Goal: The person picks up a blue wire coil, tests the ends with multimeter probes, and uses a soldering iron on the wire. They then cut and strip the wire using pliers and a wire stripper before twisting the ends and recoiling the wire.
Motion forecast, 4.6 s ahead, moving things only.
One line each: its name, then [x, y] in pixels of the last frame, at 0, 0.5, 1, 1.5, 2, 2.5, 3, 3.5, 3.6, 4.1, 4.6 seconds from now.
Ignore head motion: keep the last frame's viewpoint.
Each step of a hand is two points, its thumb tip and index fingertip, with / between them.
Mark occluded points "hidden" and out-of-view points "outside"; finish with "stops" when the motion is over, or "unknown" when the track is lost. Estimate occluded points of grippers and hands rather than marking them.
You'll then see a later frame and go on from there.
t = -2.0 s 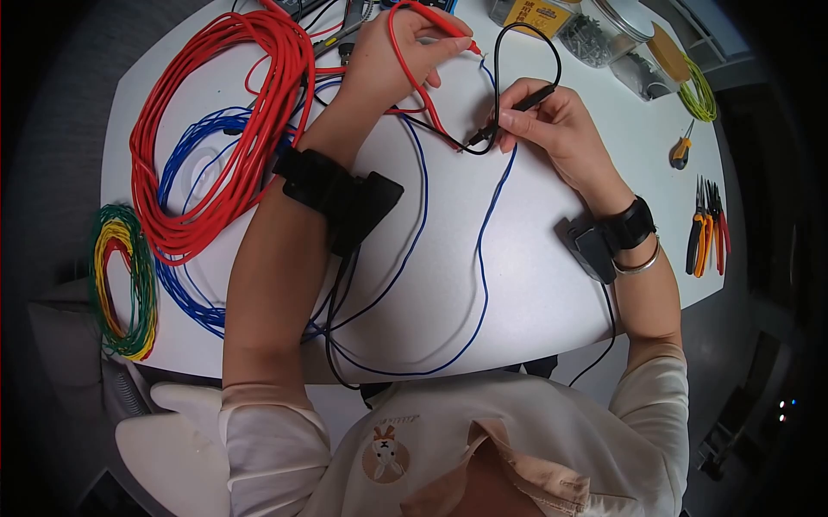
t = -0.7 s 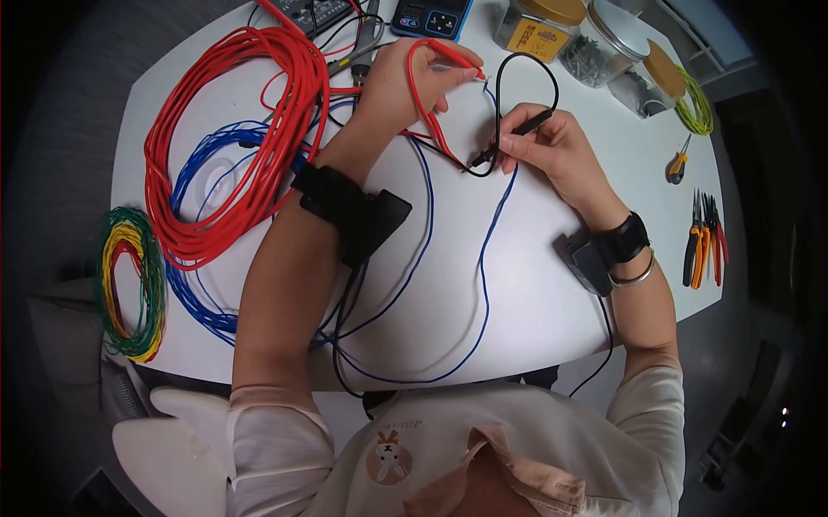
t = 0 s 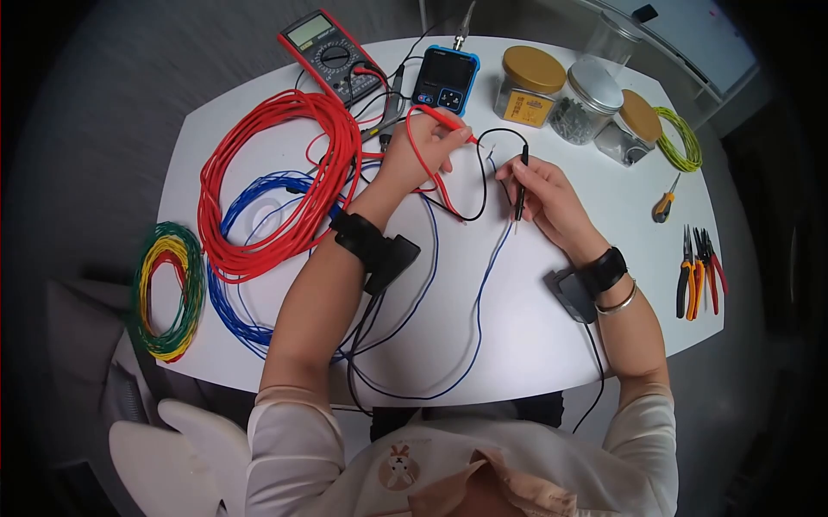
red multimeter probe: [450, 123] [447, 123] [443, 121] [442, 121] [441, 121] [441, 120] [435, 106] [381, 134] stops
black multimeter probe: [521, 191] [532, 197] [538, 205] [535, 208] [534, 206] [533, 203] [540, 196] [539, 197] [538, 198] [533, 200] [531, 200]
left hand: [468, 133]/[463, 133] [464, 133]/[459, 131] [460, 132]/[456, 132] [459, 133]/[456, 132] [459, 131]/[453, 130] [457, 132]/[454, 128] [450, 106]/[447, 105] [406, 130]/[413, 127] [399, 125]/[406, 121] [397, 126]/[406, 124] [401, 130]/[410, 128]
right hand: [515, 164]/[502, 181] [516, 174]/[504, 198] [526, 184]/[512, 200] [521, 186]/[508, 200] [520, 180]/[504, 197] [521, 177]/[505, 193] [534, 165]/[525, 183] [534, 165]/[521, 181] [533, 165]/[520, 182] [529, 170]/[516, 185] [528, 171]/[515, 187]

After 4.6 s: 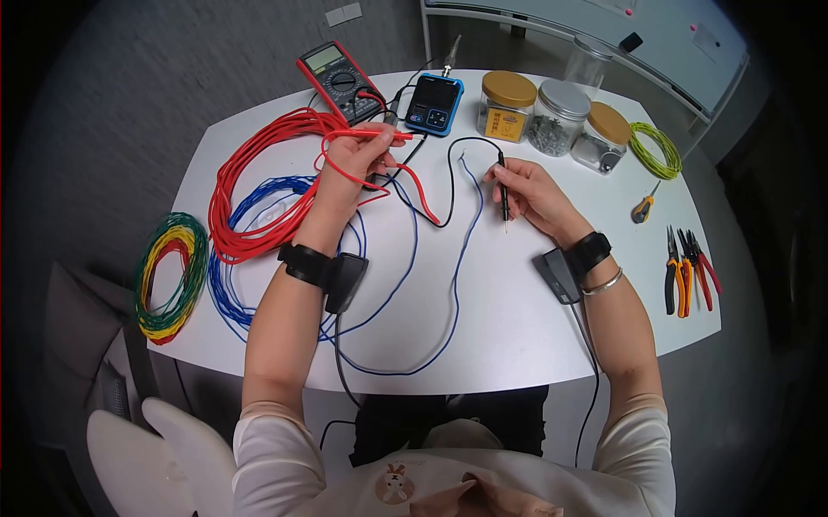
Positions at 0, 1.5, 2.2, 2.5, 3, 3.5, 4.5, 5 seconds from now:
red multimeter probe: [371, 133] [399, 170] [405, 189] [404, 186] [405, 187] [401, 186] [375, 160] [390, 166]
black multimeter probe: [503, 193] [423, 194] [426, 202] [426, 200] [427, 206] [426, 205] [412, 171] [423, 187]
gray soldering iron: hidden [368, 121] [383, 113] [388, 116] [384, 103] [391, 57] [434, 131] [461, 146]
left hand: [389, 130]/[397, 131] [418, 178]/[431, 170] [420, 175]/[430, 180] [422, 176]/[430, 181] [423, 177]/[429, 184] [418, 174]/[430, 179] [392, 141]/[411, 130] [410, 156]/[424, 146]
right hand: [498, 166]/[489, 182] [420, 201]/[431, 189] [388, 90]/[392, 81] [389, 105]/[398, 97] [385, 71]/[396, 73] [424, 15]/[429, 21] [505, 119]/[493, 105] [474, 137]/[450, 137]

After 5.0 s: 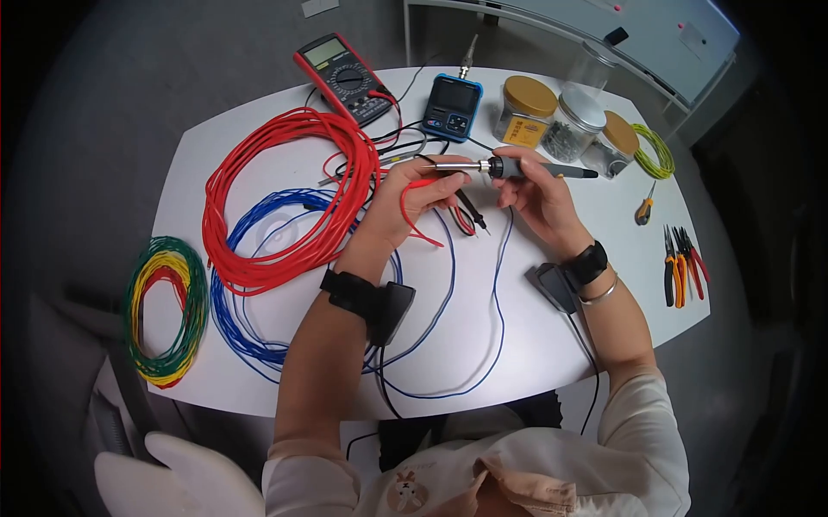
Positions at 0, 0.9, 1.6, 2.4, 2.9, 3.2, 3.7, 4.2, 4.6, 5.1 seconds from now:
red multimeter probe: [432, 184] [427, 177] [418, 175] stops
black multimeter probe: [470, 207] [463, 204] [454, 202] stops
left hand: [460, 175]/[465, 161] [448, 165]/[451, 160] [439, 159]/[446, 166] [440, 161]/[448, 170] [438, 163]/[446, 168] [438, 164]/[445, 166] stops
right hand: [524, 158]/[495, 153] [510, 171]/[490, 155] [555, 142]/[504, 136] [550, 143]/[508, 146] [552, 147]/[509, 146] [552, 142]/[508, 147] [554, 156]/[509, 146] [546, 162]/[509, 144] [552, 158]/[515, 139] [553, 145]/[512, 145]

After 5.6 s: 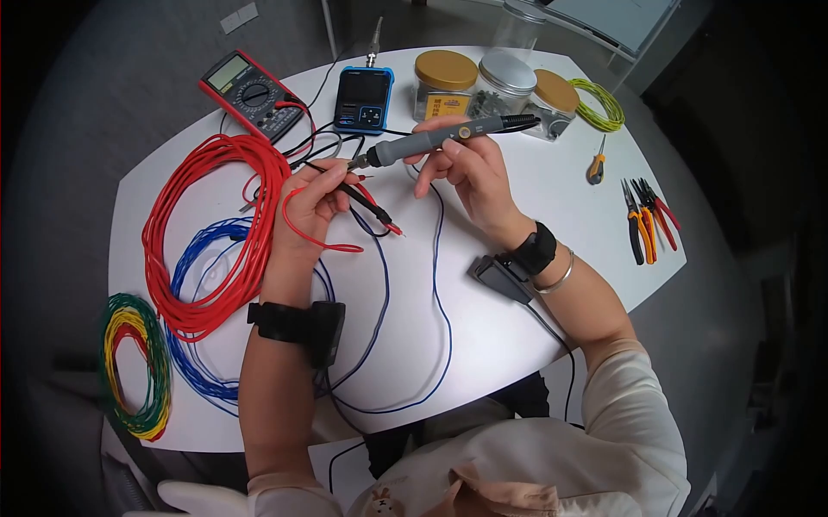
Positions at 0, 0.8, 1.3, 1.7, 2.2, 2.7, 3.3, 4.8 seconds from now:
red multimeter probe: [323, 185] [324, 186] [325, 186] [329, 187] [339, 180] [361, 176] [359, 177] [332, 186]
black multimeter probe: [366, 203] [366, 204] [366, 203] [368, 204] [381, 193] [405, 183] [403, 185] [369, 198]
gray soldering iron: [414, 143] [413, 145] [412, 145] [417, 145] [417, 136] [424, 137] [422, 137] [432, 135]
left hand: [333, 167]/[345, 161] [332, 166]/[345, 162] [332, 167]/[345, 162] [338, 169]/[350, 165] [342, 169]/[353, 163] [358, 173]/[363, 162] [350, 171]/[358, 160] [342, 167]/[358, 165]
right hand: [448, 142]/[419, 129] [448, 144]/[419, 131] [465, 133]/[421, 131] [470, 131]/[423, 132] [471, 124]/[428, 124] [477, 123]/[435, 127] [473, 124]/[432, 124] [481, 109]/[439, 121]

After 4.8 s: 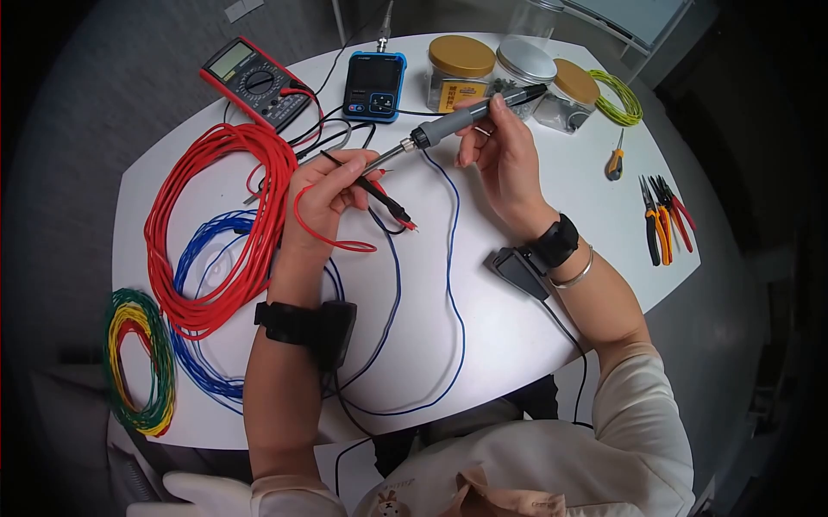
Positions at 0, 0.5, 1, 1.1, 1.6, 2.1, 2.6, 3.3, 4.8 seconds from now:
red multimeter probe: [340, 182] [335, 194] [388, 244] [448, 261] stops
black multimeter probe: [384, 200] [388, 200] [353, 405] stops
gray soldering iron: [449, 124] [441, 120] [437, 120] [435, 120] [428, 126] [431, 124] [425, 133] [420, 140] [419, 137]
red cable coil: [220, 229] [220, 229] [220, 229] [220, 229] [213, 226] [189, 232] [132, 183] [35, 165] [145, 200]
left hand: [351, 158]/[369, 155] [381, 174]/[379, 150] [349, 222]/[354, 201] [323, 217]/[323, 204] [303, 225]/[256, 204] [253, 205]/[225, 200] [118, 162]/[106, 158] [55, 176]/[36, 175] [212, 261]/[198, 217]
right hand: [502, 98]/[457, 109] [483, 102]/[451, 105] [481, 108]/[451, 106] [479, 107]/[448, 105] [467, 115]/[440, 111] [472, 113]/[444, 110] [465, 119]/[440, 118] [456, 122]/[431, 123] [453, 123]/[430, 120]

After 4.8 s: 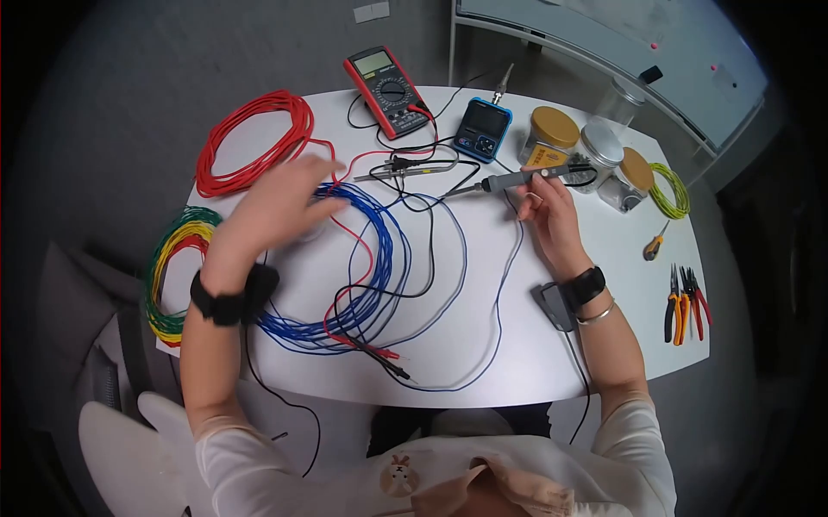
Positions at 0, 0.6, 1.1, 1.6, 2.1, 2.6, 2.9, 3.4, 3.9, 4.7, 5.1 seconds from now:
red multimeter probe: [370, 348] [370, 348] [370, 352] [367, 350] [370, 351] [369, 361] [358, 357] [332, 360] [326, 368] [339, 376] [298, 335]
black multimeter probe: [386, 363] [386, 363] [386, 363] [386, 363] [386, 363] [386, 363] [386, 363] [386, 363] [386, 363] [374, 379] [457, 294]
gray soldering iron: [511, 180] [462, 105] [326, 117] [332, 129] [343, 127] stops
left hand: [341, 205]/[339, 171] [358, 374]/[370, 341] [359, 363]/[360, 340] [354, 360]/[357, 338] [354, 359]/[358, 341] [375, 372]/[378, 347] [342, 357]/[336, 334] [316, 360]/[308, 335] [305, 364]/[298, 342] [320, 374]/[322, 363] [289, 343]/[287, 322]
right hand: [539, 176]/[523, 169] [473, 77]/[470, 78] [341, 131]/[326, 125] [349, 145]/[332, 131] [412, 202]/[399, 186] [563, 281]/[551, 267] [515, 266]/[504, 254] [423, 168]/[410, 155] [422, 206]/[411, 199] [391, 393]/[396, 375] [455, 301]/[436, 295]

